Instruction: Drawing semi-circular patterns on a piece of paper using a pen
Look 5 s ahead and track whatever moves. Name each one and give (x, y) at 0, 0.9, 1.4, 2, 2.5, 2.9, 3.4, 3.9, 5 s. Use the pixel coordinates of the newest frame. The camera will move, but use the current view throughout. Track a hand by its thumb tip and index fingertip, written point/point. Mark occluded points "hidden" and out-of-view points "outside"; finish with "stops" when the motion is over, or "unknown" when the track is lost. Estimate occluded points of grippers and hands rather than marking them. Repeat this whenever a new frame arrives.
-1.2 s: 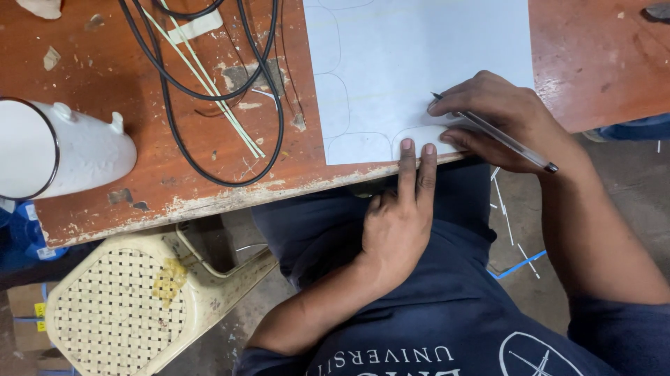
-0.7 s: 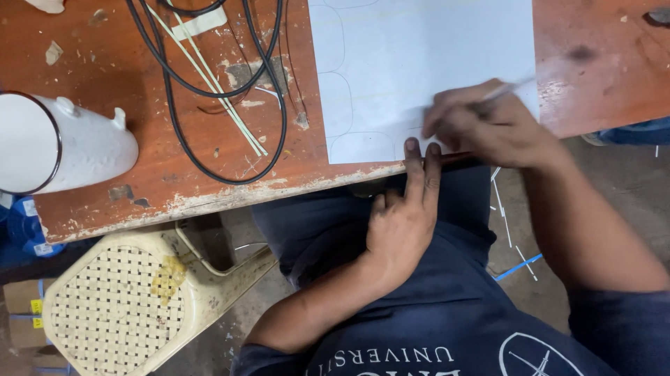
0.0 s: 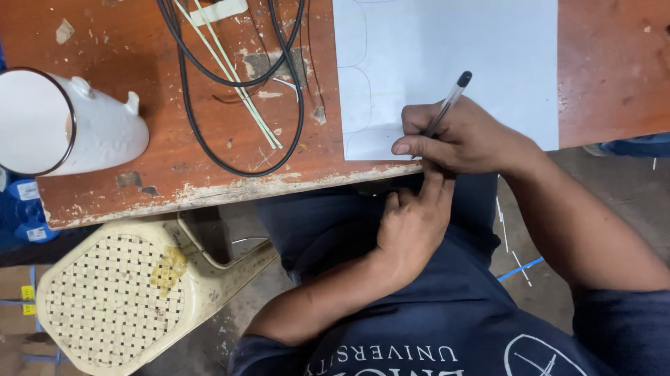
clear ballpoint pen: (444, 110) (475, 87) (537, 103) (590, 103) (546, 117) (571, 118) (571, 116) (573, 116) (514, 75)
white paper sheet with drawn arcs: (445, 57) (445, 57) (445, 57) (445, 57) (446, 43) (445, 35) (440, 42) stops
small white semicircular template: hidden (452, 145) (454, 144) (461, 147) (490, 142) (491, 135) (493, 134) (495, 134) hidden
left hand: (430, 192)/(444, 161) (433, 186)/(446, 154) (434, 181)/(456, 144) (436, 188)/(460, 149) (466, 189)/(497, 148) (463, 184)/(492, 137) (463, 183)/(490, 138) (463, 182)/(490, 138) (468, 182)/(486, 146)
right hand: (399, 145)/(418, 148) (422, 110)/(442, 118) (472, 110)/(487, 124) (521, 107)/(517, 112) (500, 102)/(505, 82) (504, 116)/(509, 94) (505, 114)/(510, 93) (506, 116)/(510, 93) (457, 110)/(466, 124)

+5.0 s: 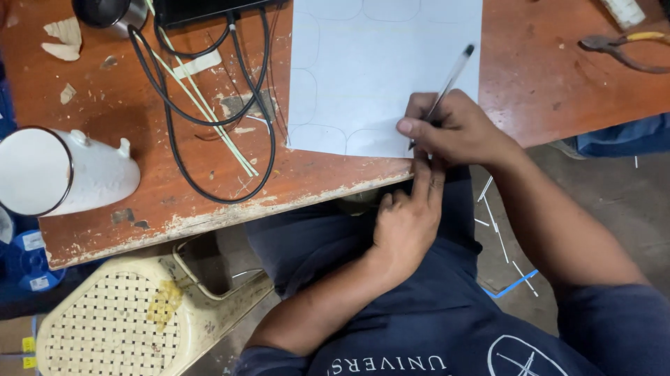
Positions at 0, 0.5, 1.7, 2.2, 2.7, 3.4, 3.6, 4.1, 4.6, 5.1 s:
clear ballpoint pen: (442, 96) (430, 115) (499, 123) (610, 119) (577, 60) (550, 45) (556, 36) (619, 29) (556, 105) (558, 211)
small white semicircular template: hidden hidden (432, 147) (339, 170) (400, 139) (487, 95) (512, 82) (504, 90) stops
small black pen cap: hidden hidden hidden hidden hidden (451, 66) (457, 78) (472, 112) (477, 146) (468, 169)
left hand: (424, 191)/(434, 158) (424, 192)/(432, 171) (423, 188)/(444, 152) (337, 219)/(348, 184) (304, 202)/(310, 197) (456, 70)/(450, 66) (515, 93)/(515, 79) (474, 128)/(485, 105) (467, 160)/(476, 139) (474, 174)/(474, 150)
right hand: (401, 129)/(412, 140) (392, 141)/(402, 150) (456, 143)/(462, 149) (569, 88)/(563, 79) (575, 56)/(570, 41) (546, 67)/(561, 64) (569, 59)/(574, 64) (589, 75)/(597, 62) (501, 144)/(516, 114) (512, 230)/(507, 215)

